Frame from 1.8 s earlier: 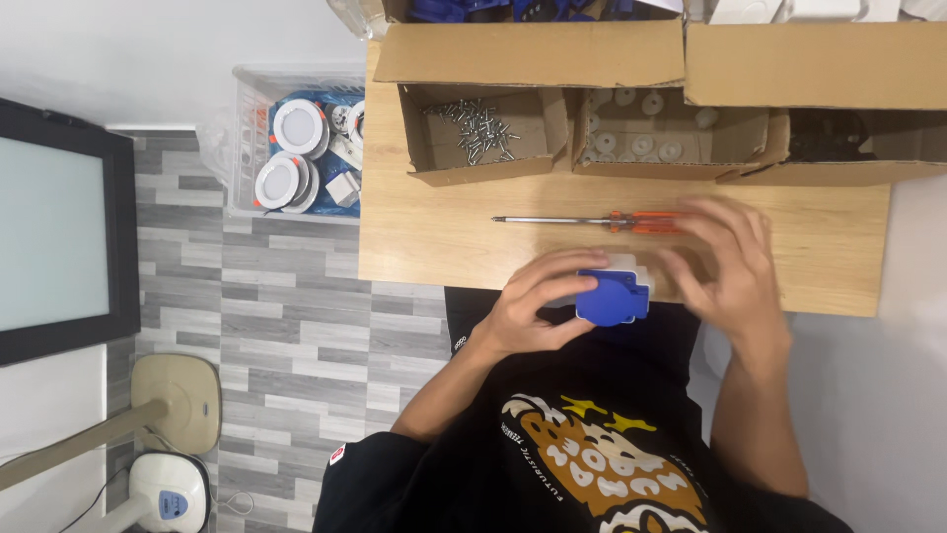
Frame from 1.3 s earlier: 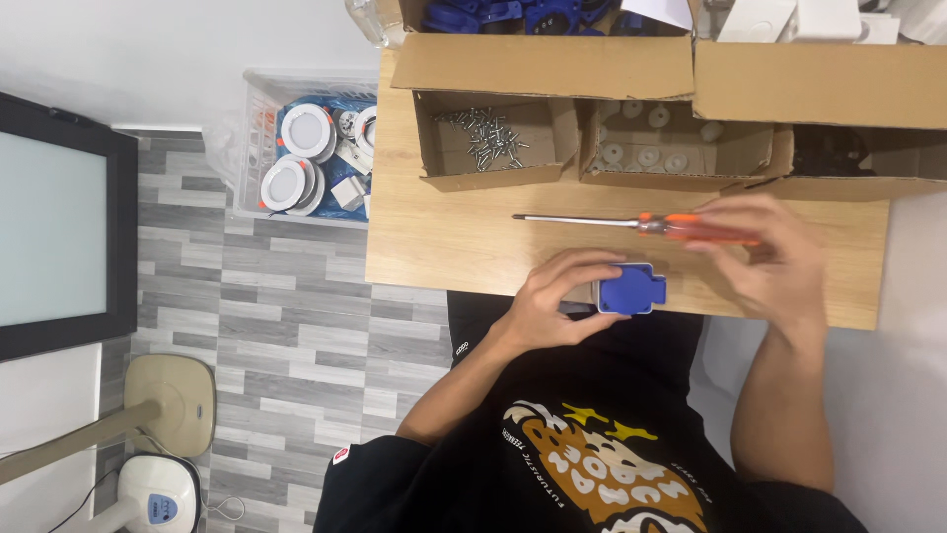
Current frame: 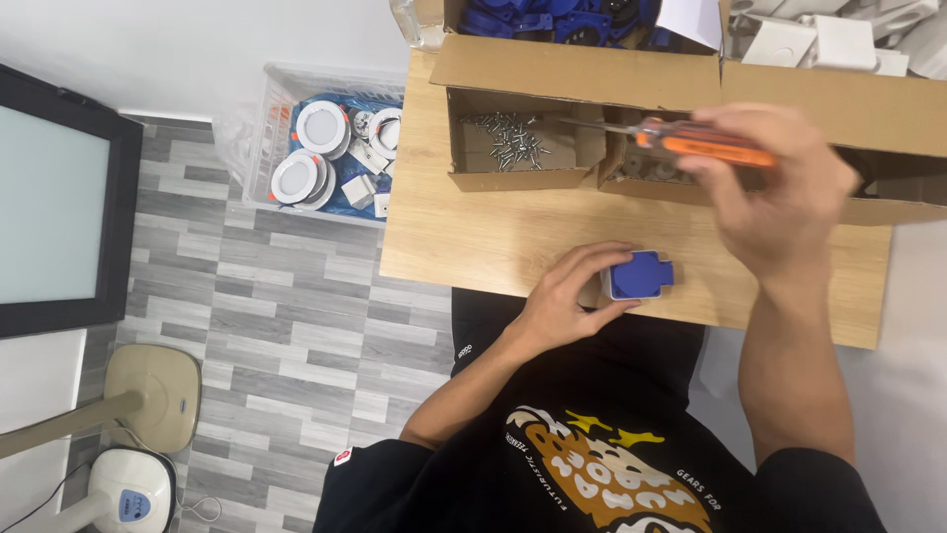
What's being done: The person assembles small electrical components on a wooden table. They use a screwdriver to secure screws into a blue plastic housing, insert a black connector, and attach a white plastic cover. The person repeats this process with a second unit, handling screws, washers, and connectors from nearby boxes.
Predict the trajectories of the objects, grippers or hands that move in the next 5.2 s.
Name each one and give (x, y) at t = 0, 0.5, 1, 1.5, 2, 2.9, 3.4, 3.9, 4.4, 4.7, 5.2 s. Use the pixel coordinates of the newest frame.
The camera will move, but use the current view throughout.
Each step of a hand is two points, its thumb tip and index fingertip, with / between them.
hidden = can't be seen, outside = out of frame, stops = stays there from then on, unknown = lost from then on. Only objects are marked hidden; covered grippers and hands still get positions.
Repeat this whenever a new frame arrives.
orange-handled screwdriver: (645, 133) (785, 214) (768, 249) (762, 256) (815, 276) (782, 278) (761, 272) (775, 283) (765, 279) (767, 297) (759, 283)
small metal screw: (533, 120) (574, 188) (579, 227) (578, 235) (634, 269) (690, 282) stops
left hand: (639, 307)/(631, 256) (573, 259)/(555, 229) (580, 235)/(578, 221) (576, 237)/(580, 227) (631, 277)/(634, 260) (634, 303)/(666, 259) stops
right hand: (681, 144)/(721, 117) (923, 247)/(872, 198) (893, 282)/(936, 226) (875, 299)/outside (903, 298)/(867, 232) (825, 308)/(913, 230) (733, 278)/(863, 201) (820, 323)/(874, 259) (704, 307)/(837, 248) (813, 334)/(823, 311) (697, 311)/(816, 257)

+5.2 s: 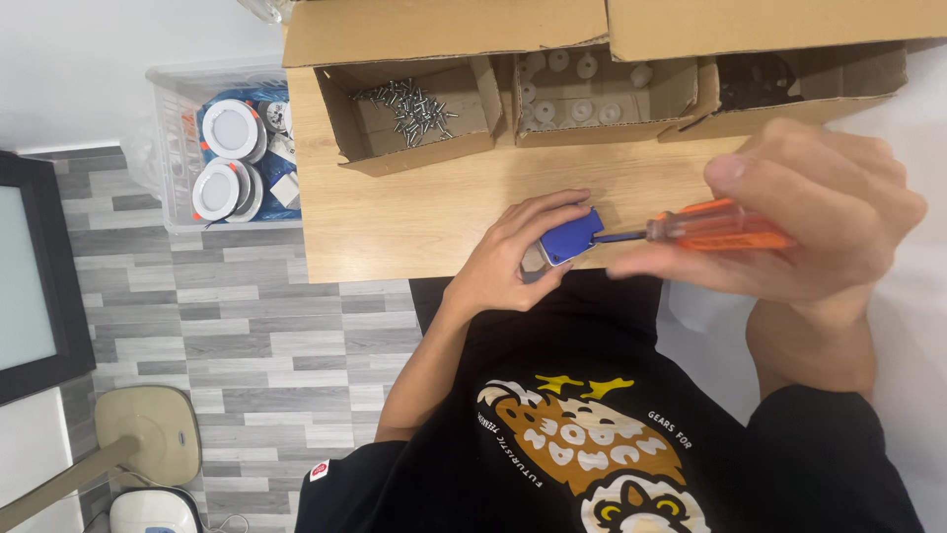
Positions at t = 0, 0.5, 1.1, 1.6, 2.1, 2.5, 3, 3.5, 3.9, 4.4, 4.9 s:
orange-handled screwdriver: (660, 231) (663, 233) (657, 235) (659, 233) (666, 251) (653, 237) (666, 258) (655, 235) (665, 260) (643, 226) (676, 130)
right hand: (609, 270)/(720, 188) (692, 267)/(726, 189) (695, 258)/(708, 203) (632, 257)/(706, 177) (745, 267)/(720, 233) (623, 264)/(694, 187) (734, 267)/(699, 243) (608, 270)/(689, 209) (701, 261)/(686, 238) (647, 234)/(673, 188) (772, 129)/(747, 91)

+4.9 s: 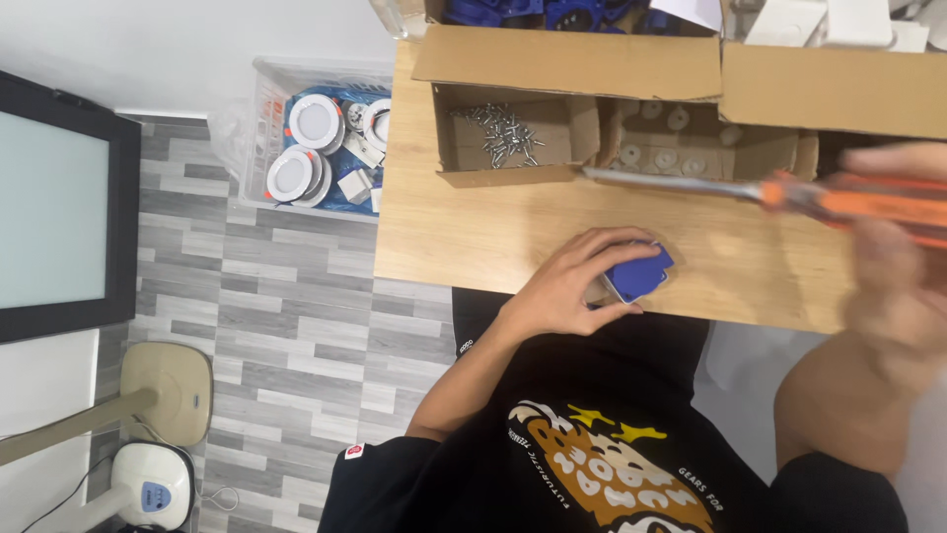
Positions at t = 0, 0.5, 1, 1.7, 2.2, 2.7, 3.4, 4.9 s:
orange-handled screwdriver: (772, 192) (609, 128) (608, 129) (670, 142) (729, 171) (758, 256) (783, 258) (843, 297)
small metal screw: hidden hidden hidden (527, 128) (537, 147) (543, 221) (558, 233) (636, 301)
left hand: (642, 310)/(655, 253) (644, 307)/(656, 250) (643, 308)/(656, 251) (646, 323)/(656, 255) (573, 253)/(563, 223) (555, 220)/(544, 203) (554, 233)/(560, 218) (609, 288)/(640, 247)
right hand: (877, 207)/(851, 168) (643, 142)/(680, 117) (641, 143)/(679, 110) (728, 162)/(789, 139) (819, 190)/(891, 171) (866, 292)/outside (906, 287)/outside outside

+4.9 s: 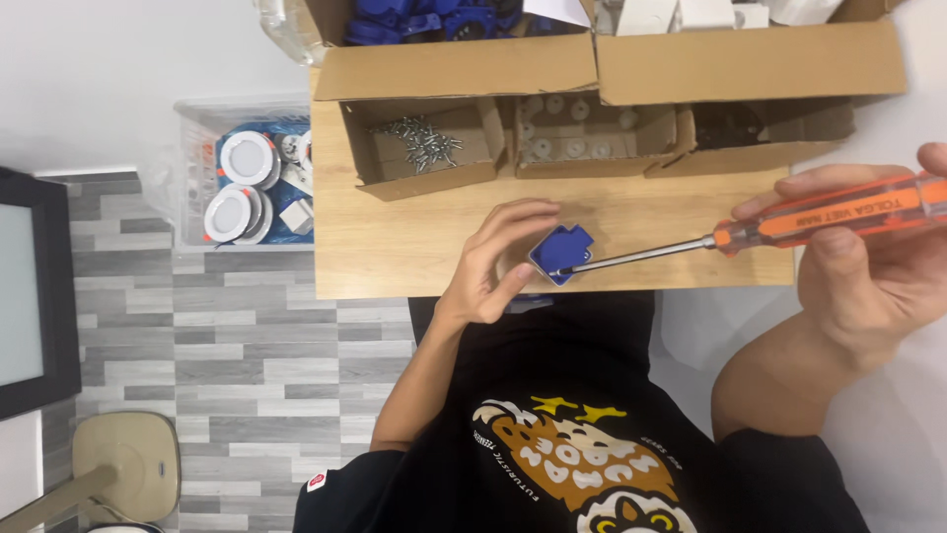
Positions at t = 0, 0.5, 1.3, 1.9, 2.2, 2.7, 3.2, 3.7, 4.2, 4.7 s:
orange-handled screwdriver: (727, 238) (723, 253) (689, 228) (653, 229) (661, 227) (654, 231) (659, 235) (653, 233) (651, 235) (661, 240)
small metal screw: (556, 274) (601, 272) (588, 248) stops
left hand: (530, 265)/(555, 224) (543, 286)/(587, 249) (565, 272)/(561, 208) (571, 280)/(567, 213) stops
right hand: (838, 225)/(919, 150) (807, 257)/(904, 192) (755, 234)/(833, 172) (681, 246)/(742, 168) (631, 235)/(739, 159) (667, 249)/(730, 172) (696, 263)/(732, 181) (641, 246)/(715, 179) (700, 253)/(733, 182) (626, 251)/(735, 187)

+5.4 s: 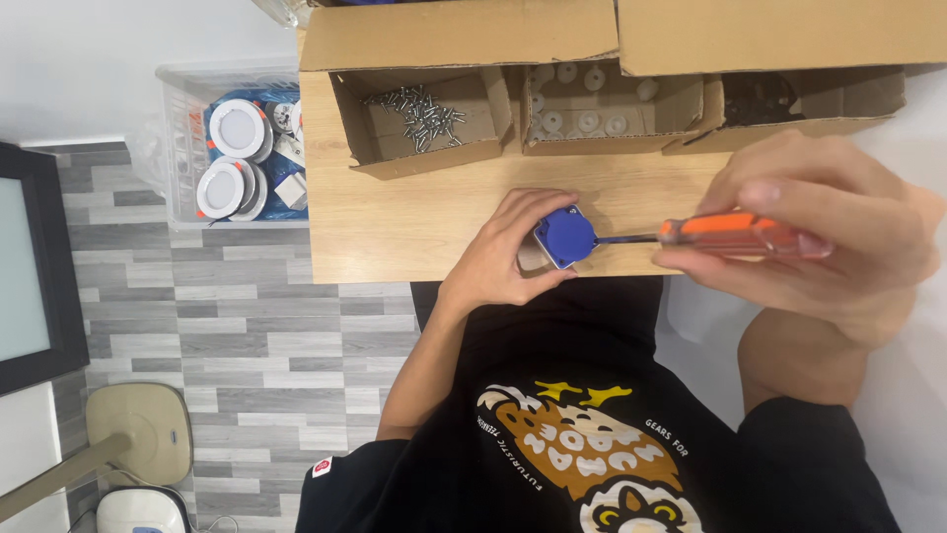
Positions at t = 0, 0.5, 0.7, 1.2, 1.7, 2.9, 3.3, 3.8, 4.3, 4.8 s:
orange-handled screwdriver: (670, 235) (670, 247) (668, 240) (661, 234) (660, 234) (667, 243) (665, 247) (651, 245) (672, 234) (545, 106)
left hand: (580, 274)/(577, 200) (579, 274)/(576, 200) (579, 274)/(576, 200) (580, 273)/(576, 199) (580, 276)/(577, 200) (580, 275)/(576, 202) (581, 275)/(577, 202) (580, 277)/(576, 204) (578, 288)/(565, 212) (574, 292)/(553, 212)
right hand: (657, 255)/(747, 206) (736, 268)/(769, 224) (710, 271)/(758, 203) (625, 251)/(731, 193) (681, 263)/(742, 202) (634, 275)/(739, 217) (732, 257)/(676, 217) (659, 283)/(727, 210) (680, 252)/(788, 157) (596, 123)/(652, 93)

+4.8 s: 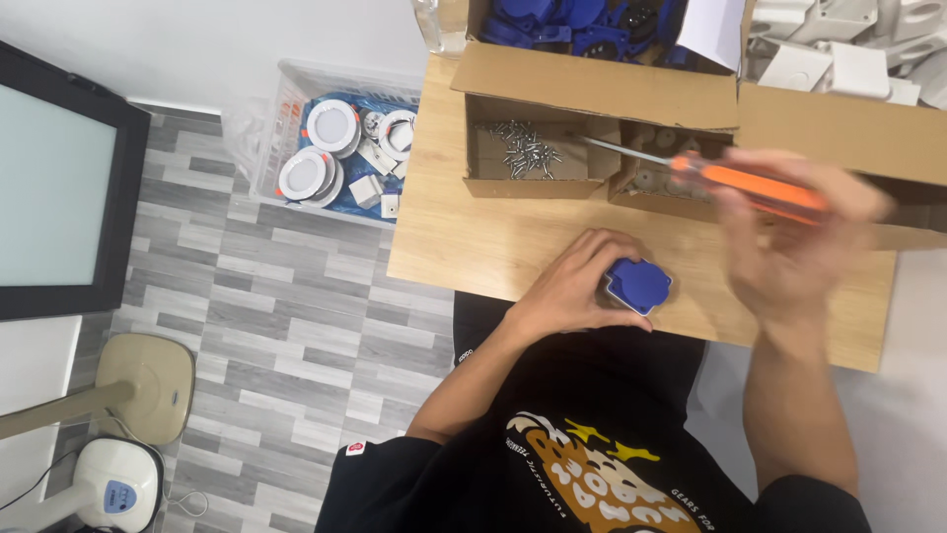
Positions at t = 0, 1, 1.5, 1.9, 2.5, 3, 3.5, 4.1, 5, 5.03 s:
orange-handled screwdriver: (682, 164) (719, 169) (799, 285) (788, 306) (786, 310) (816, 331) (839, 350) (811, 311) (777, 295) (777, 296)
small metal screw: hidden (574, 137) (592, 229) (598, 259) (603, 271) (608, 295) (668, 325) (681, 299) (686, 296) (688, 296)
left hand: (648, 337)/(642, 260) (643, 341)/(638, 257) (585, 256)/(577, 220) (595, 264)/(598, 252) (598, 276)/(599, 267) (626, 312)/(625, 276) (621, 315)/(670, 276) (651, 327)/(663, 267) stops
right hand: (724, 188)/(793, 172) (776, 180)/(848, 170) (886, 310)/outside (874, 331)/(942, 318) (872, 339)/(946, 315) (919, 357)/(901, 320) outside (895, 330)/outside (748, 316)/(911, 251) (764, 319)/(914, 252)

